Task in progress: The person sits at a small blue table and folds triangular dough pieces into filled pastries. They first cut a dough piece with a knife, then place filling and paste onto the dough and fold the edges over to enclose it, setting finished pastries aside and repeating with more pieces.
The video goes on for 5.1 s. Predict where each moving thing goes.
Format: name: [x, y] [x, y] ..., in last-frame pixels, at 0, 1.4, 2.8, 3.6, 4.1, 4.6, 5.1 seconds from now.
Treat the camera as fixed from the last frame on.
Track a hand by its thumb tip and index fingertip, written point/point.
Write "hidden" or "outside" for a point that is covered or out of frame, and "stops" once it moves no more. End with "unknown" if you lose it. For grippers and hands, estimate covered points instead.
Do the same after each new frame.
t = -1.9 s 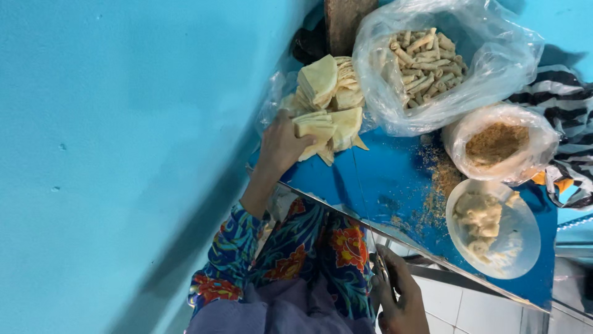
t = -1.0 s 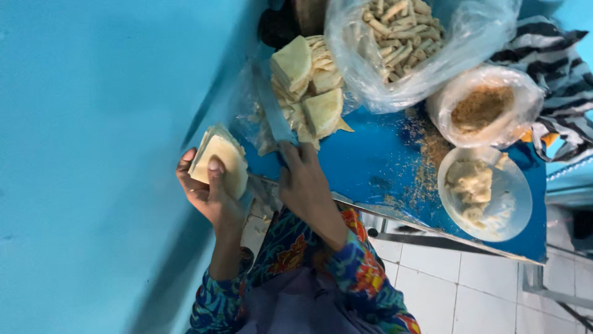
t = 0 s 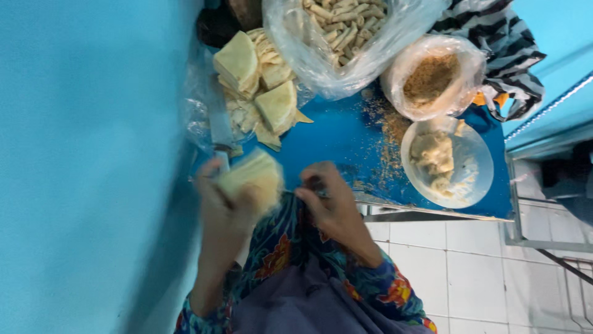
stack of triangular dough wrappers: [252, 182] [272, 180] [246, 184] stops
thin dough wrapper: hidden hidden [287, 200] [301, 209] [294, 212] stops
left hand: [250, 192]/[224, 167] [239, 213]/[235, 196] [271, 204]/[261, 182] [291, 230]/[292, 219] [285, 233]/[285, 223] [281, 231]/[282, 225] [278, 230]/[278, 226]
right hand: [295, 193]/[300, 172] [278, 177]/[276, 152] [305, 222]/[295, 211] [397, 246]/[397, 213] [398, 246]/[396, 227] [299, 226]/[281, 197] [294, 220]/[280, 196]

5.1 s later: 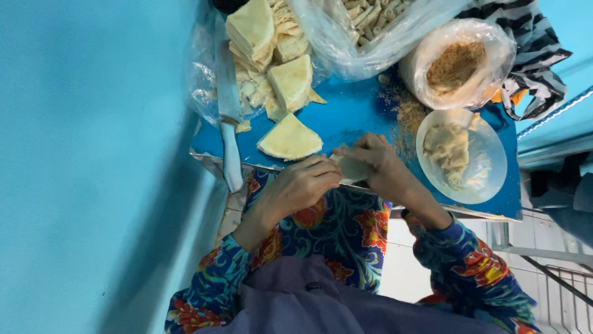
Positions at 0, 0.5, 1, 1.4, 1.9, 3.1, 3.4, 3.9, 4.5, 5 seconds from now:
thin dough wrapper: [350, 167] [348, 165] [350, 168] [353, 169] [352, 167] [342, 170] [345, 169] [342, 170] [346, 156] [349, 148]
left hand: [336, 185]/[338, 180] [334, 186]/[338, 181] [333, 189]/[339, 185] [338, 190]/[340, 184] [335, 185]/[337, 180] [325, 188]/[330, 180] [329, 190]/[335, 180] [335, 189]/[336, 177] [335, 174]/[341, 166] [337, 169]/[343, 160]
right hand: [351, 177]/[338, 150] [361, 184]/[341, 153] [359, 178]/[350, 147] [472, 74]/[463, 64] [431, 51]/[434, 31] [363, 172]/[372, 156] [364, 170]/[368, 153] [361, 173]/[363, 151] [354, 172]/[351, 147] [359, 166]/[357, 142]

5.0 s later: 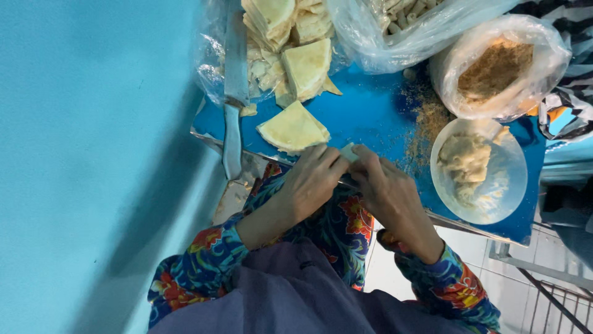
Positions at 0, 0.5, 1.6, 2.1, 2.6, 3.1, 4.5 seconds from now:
thin dough wrapper: [349, 154] [348, 154] [352, 160] [362, 146] hidden hidden hidden
thin dough wrapper: hidden hidden hidden hidden hidden [297, 139] [362, 113]
left hand: [335, 172]/[342, 164] [334, 170]/[339, 163] [336, 183]/[337, 172] [317, 152]/[316, 122] [290, 155]/[288, 141] [286, 147]/[287, 138] [284, 161]/[286, 138]
right hand: [357, 174]/[357, 150] [367, 171]/[357, 144] [368, 188]/[362, 160] [376, 155]/[381, 115] [376, 124]/[372, 83] [303, 133]/[300, 89] [380, 139]/[370, 129]

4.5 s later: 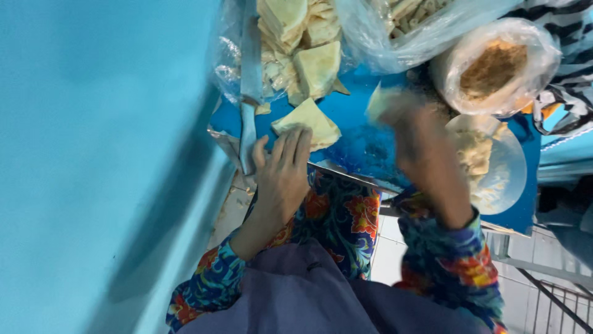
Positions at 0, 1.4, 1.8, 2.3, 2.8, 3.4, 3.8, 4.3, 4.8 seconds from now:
thin dough wrapper: [383, 103] [373, 159] [372, 161] [366, 160] [364, 160] [366, 164] [363, 162] [362, 163] [369, 157]
left hand: [304, 153]/[308, 130] [358, 182]/[358, 169] [357, 180]/[357, 166] [348, 168]/[340, 161] [350, 167]/[340, 160] [353, 182]/[357, 170] [347, 182]/[356, 167] [341, 177]/[355, 173] [351, 166]/[358, 162]
right hand: [398, 128]/[392, 117] [388, 162]/[382, 140] [484, 56]/[492, 38] [460, 75]/[488, 53] [383, 182]/[376, 163] [384, 177]/[397, 155] [381, 175]/[387, 156] [363, 192]/[374, 151] [373, 176]/[379, 149]

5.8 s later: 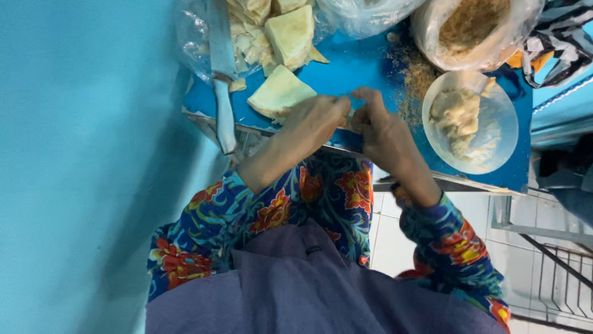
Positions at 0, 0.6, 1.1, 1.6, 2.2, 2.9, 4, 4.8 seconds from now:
thin dough wrapper: [349, 119] [347, 126] [351, 109] [380, 2] [366, 40] [356, 69] outside outside
thin dough wrapper: hidden hidden hidden hidden [318, 57] [350, 120] stops
left hand: [339, 119]/[339, 113] [332, 145]/[334, 135] [344, 130]/[337, 89] [298, 143]/[290, 115] [294, 133]/[291, 104] [337, 149]/[336, 130] stops
right hand: [360, 125]/[357, 95] [364, 141]/[355, 110] [352, 134]/[362, 79] [348, 73]/[352, 20] [341, 50]/[348, 12] [358, 70]/[362, 41] [466, 150]/[439, 125] [440, 156]/[441, 134]

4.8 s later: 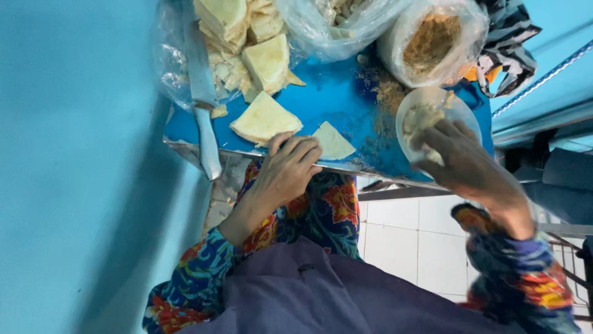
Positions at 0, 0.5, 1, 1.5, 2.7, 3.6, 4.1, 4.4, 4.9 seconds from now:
thin dough wrapper: [332, 143] [330, 141] [331, 141] [331, 141] [327, 142] [328, 141] [333, 137] [330, 134] [329, 128]
left hand: [320, 170]/[320, 153] [319, 170]/[319, 150] [320, 169]/[319, 150] [314, 162]/[328, 148] [311, 149]/[303, 140] [304, 147]/[305, 141] [308, 157]/[322, 140] [310, 155]/[322, 146] [317, 148]/[320, 140]
right hand: [414, 171]/[413, 150] [347, 140]/[327, 114] [341, 147]/[328, 123] [417, 38]/[414, 22] [400, 47]/[419, 19] [350, 146]/[354, 125] [359, 142]/[357, 114] [344, 144]/[345, 116] [334, 160]/[330, 118]

